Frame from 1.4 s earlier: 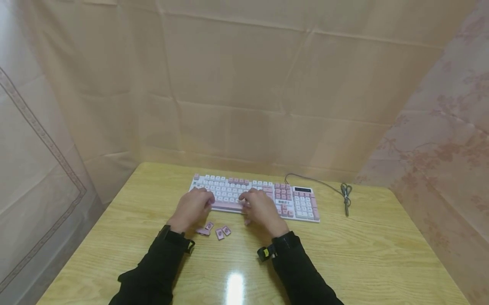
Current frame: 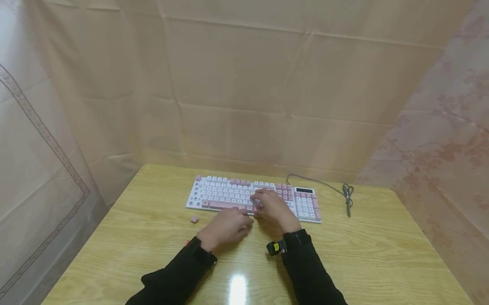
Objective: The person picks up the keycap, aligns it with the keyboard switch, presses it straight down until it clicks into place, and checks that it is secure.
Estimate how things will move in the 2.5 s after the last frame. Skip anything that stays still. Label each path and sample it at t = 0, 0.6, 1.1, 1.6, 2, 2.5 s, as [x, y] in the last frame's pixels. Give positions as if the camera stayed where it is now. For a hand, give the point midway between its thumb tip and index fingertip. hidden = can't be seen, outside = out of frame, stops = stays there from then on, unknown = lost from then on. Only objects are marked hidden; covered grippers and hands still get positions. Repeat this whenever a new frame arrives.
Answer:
small pink keycap: hidden hidden [244, 228] [241, 225] [236, 219] [228, 210]

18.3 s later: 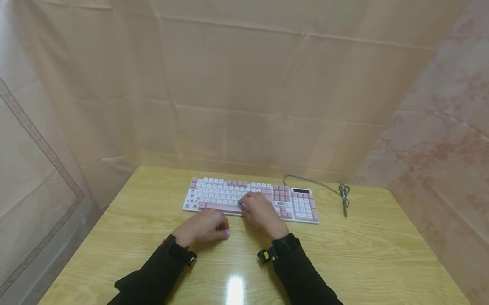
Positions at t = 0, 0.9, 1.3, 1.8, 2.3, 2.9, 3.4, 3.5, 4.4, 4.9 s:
small pink keycap: [227, 232] [224, 224] [223, 221] [220, 217] [216, 219] stops
left hand: [229, 234] [226, 227] [223, 224] [222, 222] [220, 218] [220, 221] [219, 222] [219, 222] [218, 222] [217, 218]

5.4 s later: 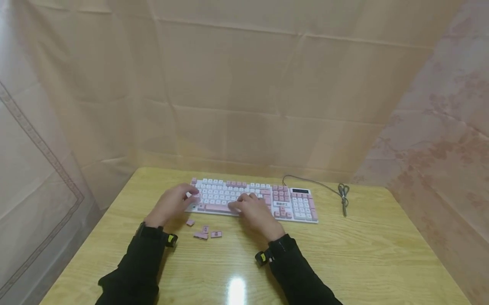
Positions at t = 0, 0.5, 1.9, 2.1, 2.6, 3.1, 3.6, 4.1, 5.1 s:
left hand: [199, 198] [193, 190] [194, 188] [194, 190] [195, 191] [193, 194] [193, 207] [196, 208] [197, 225]

